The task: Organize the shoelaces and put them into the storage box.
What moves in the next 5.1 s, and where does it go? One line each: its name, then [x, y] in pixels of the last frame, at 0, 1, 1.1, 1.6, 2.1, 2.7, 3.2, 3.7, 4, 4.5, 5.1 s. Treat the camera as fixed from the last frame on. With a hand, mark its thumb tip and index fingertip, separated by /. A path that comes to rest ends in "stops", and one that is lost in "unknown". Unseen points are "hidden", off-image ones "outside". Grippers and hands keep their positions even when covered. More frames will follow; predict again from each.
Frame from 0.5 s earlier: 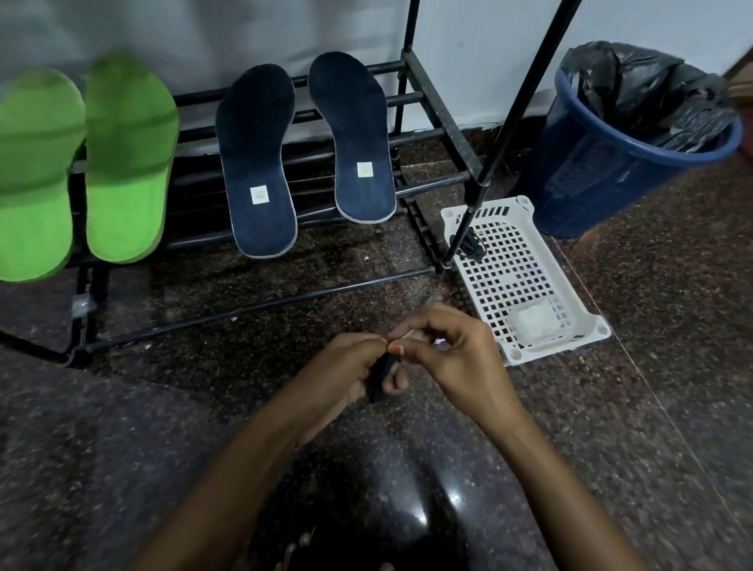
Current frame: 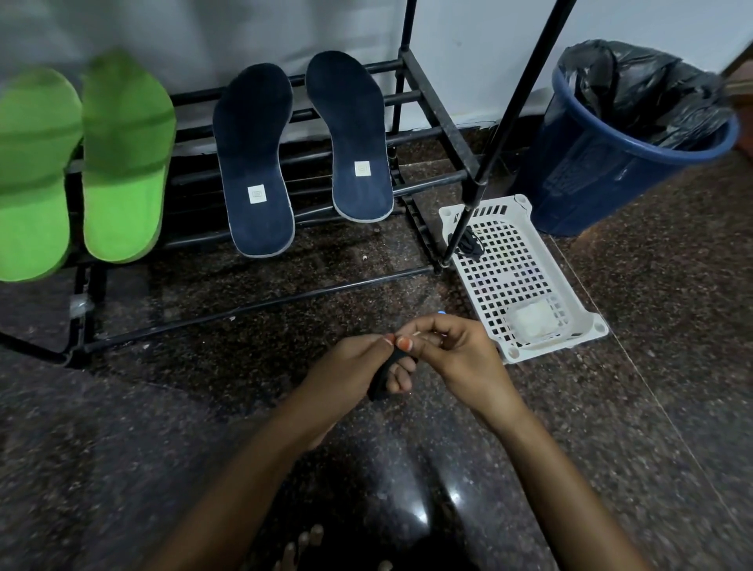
coiled black shoelace: [384, 372] [393, 371] [395, 370] [416, 361] [506, 243] [503, 236] stops
small blue plastic piece: [441, 313] [441, 313] [441, 313] [441, 313] [441, 313] [441, 313] [441, 313] [439, 318] [439, 316] [496, 265] [489, 278]
left hand: [394, 335]/[415, 368] [392, 329]/[395, 359] [392, 327]/[397, 349] [419, 334]/[422, 332] [407, 335]/[421, 329] [390, 348]/[402, 348] [389, 364]/[406, 362] [403, 366]/[419, 366] [395, 369]/[412, 369] [393, 369]/[412, 369] [389, 369]/[405, 368]
right hand: [397, 342]/[395, 339] [400, 364]/[395, 358] [404, 359]/[395, 355] [427, 353]/[411, 345] [515, 239]/[519, 246] [509, 238]/[516, 248] [528, 251]/[523, 252] [441, 315]/[440, 309] [440, 316]/[437, 310] [494, 264]/[494, 259] [490, 278]/[492, 267]

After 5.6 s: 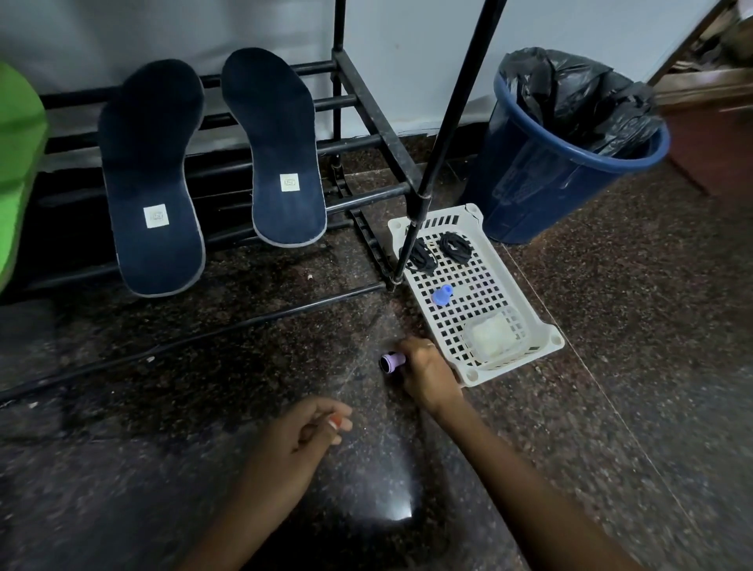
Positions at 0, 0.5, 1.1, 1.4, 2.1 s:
small purple plastic piece: [393, 361] [395, 339] [493, 275] [488, 284] [487, 284]
left hand: [335, 417]/[353, 417] [340, 417]/[358, 417] [340, 422]/[359, 421] [338, 418]/[355, 418] [371, 323]/[355, 277]
right hand: [408, 366]/[391, 352] [396, 342]/[394, 330] [493, 275]/[494, 264] [486, 284]/[485, 277] [487, 281]/[490, 266]

